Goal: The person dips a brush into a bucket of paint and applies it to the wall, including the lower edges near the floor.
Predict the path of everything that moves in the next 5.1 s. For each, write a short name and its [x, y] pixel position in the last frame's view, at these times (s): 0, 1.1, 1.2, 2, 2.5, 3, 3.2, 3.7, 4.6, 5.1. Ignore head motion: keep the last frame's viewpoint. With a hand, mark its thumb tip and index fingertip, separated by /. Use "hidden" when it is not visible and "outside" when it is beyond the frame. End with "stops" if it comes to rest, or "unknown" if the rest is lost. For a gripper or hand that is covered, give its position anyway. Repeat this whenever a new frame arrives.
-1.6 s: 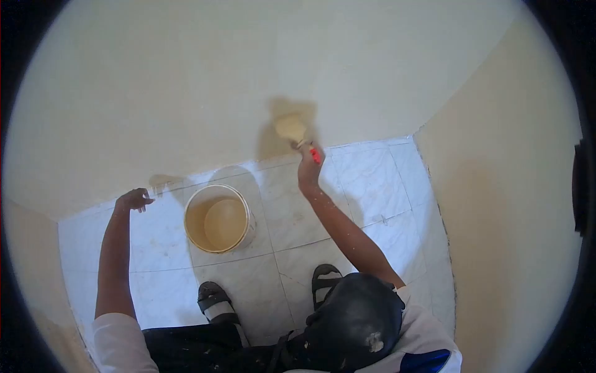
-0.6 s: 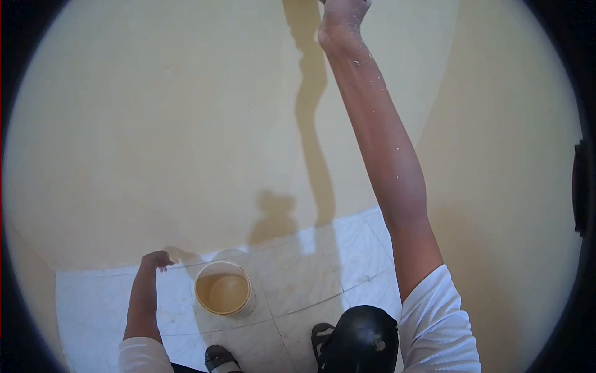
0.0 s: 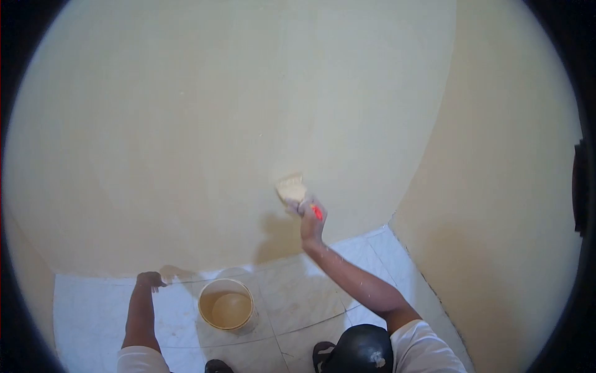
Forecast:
paintbrush with red handle tip: [297, 196] outside outside outside [307, 61] [305, 140] [295, 144] [284, 167] [299, 240] [303, 237]
left hand: [166, 286]/[159, 289] [175, 285]/[167, 286] [176, 285]/[169, 286] [175, 285]/[169, 287] [174, 285]/[167, 286] [179, 282]/[172, 283] [179, 280]/[172, 282] [180, 280]/[174, 282] [175, 278]/[168, 277] [176, 275]/[171, 274]
right hand: [305, 202]/[302, 207] outside outside outside [321, 68]/[316, 64] [320, 158]/[312, 153] [315, 159]/[305, 154] [294, 189]/[290, 183] [308, 253]/[303, 252] [307, 234]/[305, 237]

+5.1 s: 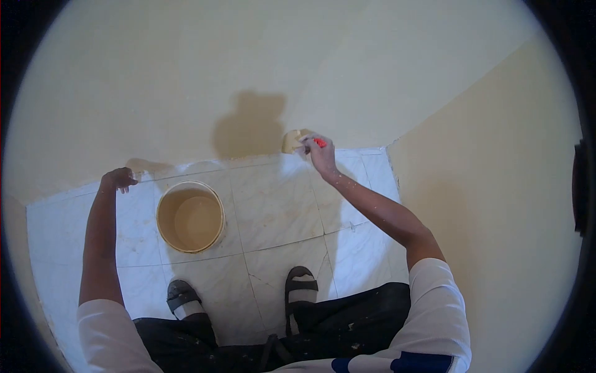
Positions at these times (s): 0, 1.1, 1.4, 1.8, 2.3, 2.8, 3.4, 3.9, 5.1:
paintbrush with red handle tip: [300, 142] [305, 121] [298, 144] [282, 167] [301, 139] [290, 156] [283, 168] [334, 80] [192, 217]
right hand: [306, 139]/[302, 142] [313, 132]/[308, 130] [302, 151]/[299, 151] [288, 178]/[284, 174] [310, 157]/[302, 151] [298, 168]/[294, 165] [291, 182]/[286, 179] [347, 90]/[341, 86] [193, 220]/[193, 217]

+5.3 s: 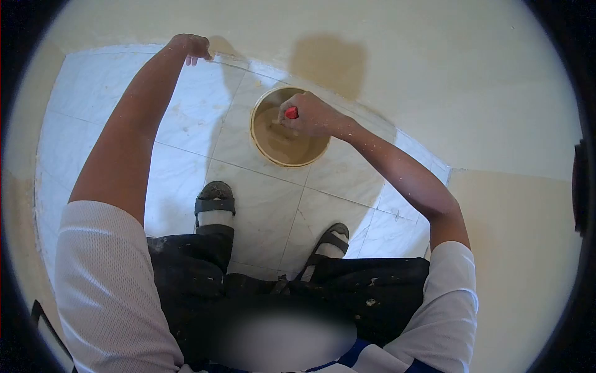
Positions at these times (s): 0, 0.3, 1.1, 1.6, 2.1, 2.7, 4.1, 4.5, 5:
paintbrush with red handle tip: [287, 121] [303, 115] [295, 102] [297, 149] [308, 144] [457, 101] [411, 134] [406, 140] [453, 130]
left hand: [209, 59]/[200, 58] [215, 58]/[206, 56] [224, 53]/[211, 55] [216, 53]/[203, 56] [214, 57]/[204, 57] [219, 60]/[211, 58] [205, 59]/[195, 57] [209, 59]/[199, 56] [211, 58]/[202, 54]
right hand: [287, 123]/[286, 121] [307, 114]/[306, 113] [306, 116]/[303, 111] [303, 153]/[300, 150] [311, 144]/[309, 142] [466, 140]/[466, 124] [416, 144]/[414, 137] [412, 150]/[409, 142] [456, 144]/[455, 136]

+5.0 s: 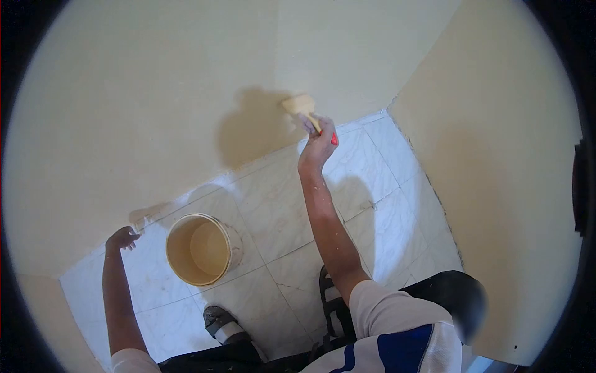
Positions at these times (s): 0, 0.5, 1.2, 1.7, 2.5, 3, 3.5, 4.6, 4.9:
paintbrush with red handle tip: [307, 116] [313, 136] [320, 53] [317, 44] [304, 113] hidden hidden [293, 47] [298, 90]
left hand: [139, 236]/[133, 236] [142, 230]/[138, 230] [143, 228]/[137, 228] [143, 229]/[137, 228] [141, 233]/[135, 233] [148, 224]/[142, 225] [151, 224]/[146, 230] stops
right hand: [324, 121]/[315, 116] [326, 141]/[319, 140] [341, 54]/[331, 52] [341, 55]/[330, 59] [319, 108]/[311, 112] unknown

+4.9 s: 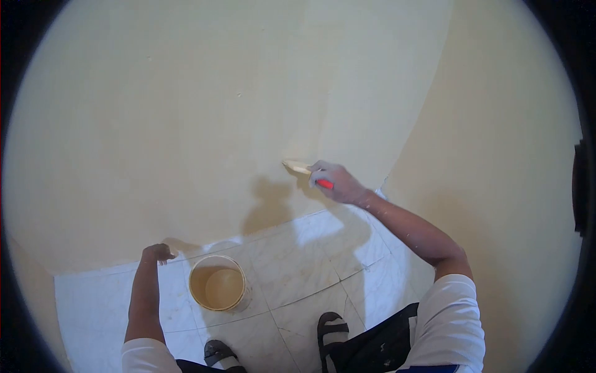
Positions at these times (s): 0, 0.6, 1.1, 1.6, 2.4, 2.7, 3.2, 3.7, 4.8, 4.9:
paintbrush with red handle tip: [307, 172] [322, 127] [322, 123] [337, 84] [327, 79] outside outside [329, 50] [325, 98] [322, 123]
left hand: [175, 257]/[167, 262] [180, 254]/[173, 258] [177, 253]/[170, 256] [182, 251]/[174, 255] [182, 258]/[174, 261] [187, 265]/[180, 266] [188, 259]/[182, 260] [181, 260]/[174, 261] stops
right hand: [316, 187]/[314, 185] [333, 129]/[332, 131] [330, 127]/[328, 127] [342, 95]/[337, 90] [338, 88]/[335, 85] [346, 4]/outside outside [345, 60]/[340, 55] [341, 113]/[338, 110] [341, 131]/[338, 129]

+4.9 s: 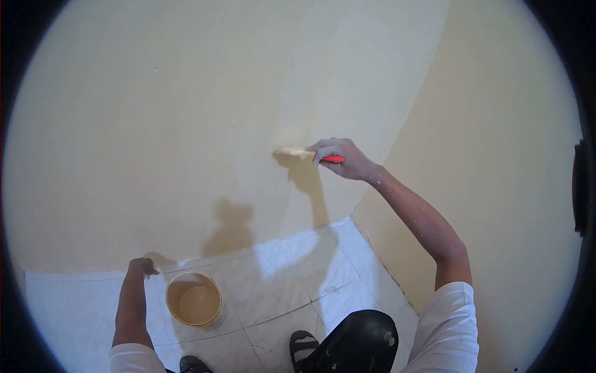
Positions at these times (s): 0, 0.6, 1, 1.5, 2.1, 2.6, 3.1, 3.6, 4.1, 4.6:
paintbrush with red handle tip: [306, 155] [361, 11] [301, 156] [194, 171] [186, 294] [184, 303] [188, 305] [192, 307] [187, 303] [184, 290]
left hand: [157, 275]/[149, 276] [162, 282]/[154, 281] [161, 277]/[153, 276] [160, 271]/[153, 271] [136, 281]/[131, 281] [132, 288]/[126, 290] [132, 284]/[128, 288] stops
right hand: [322, 163]/[320, 161] [369, 20]/[366, 14] [313, 171]/[310, 169] [204, 176]/[203, 174] [186, 294]/[188, 292] [187, 303]/[186, 303] [191, 307]/[191, 305] [193, 307]/[195, 306] [189, 304]/[191, 302] [187, 290]/[187, 289]

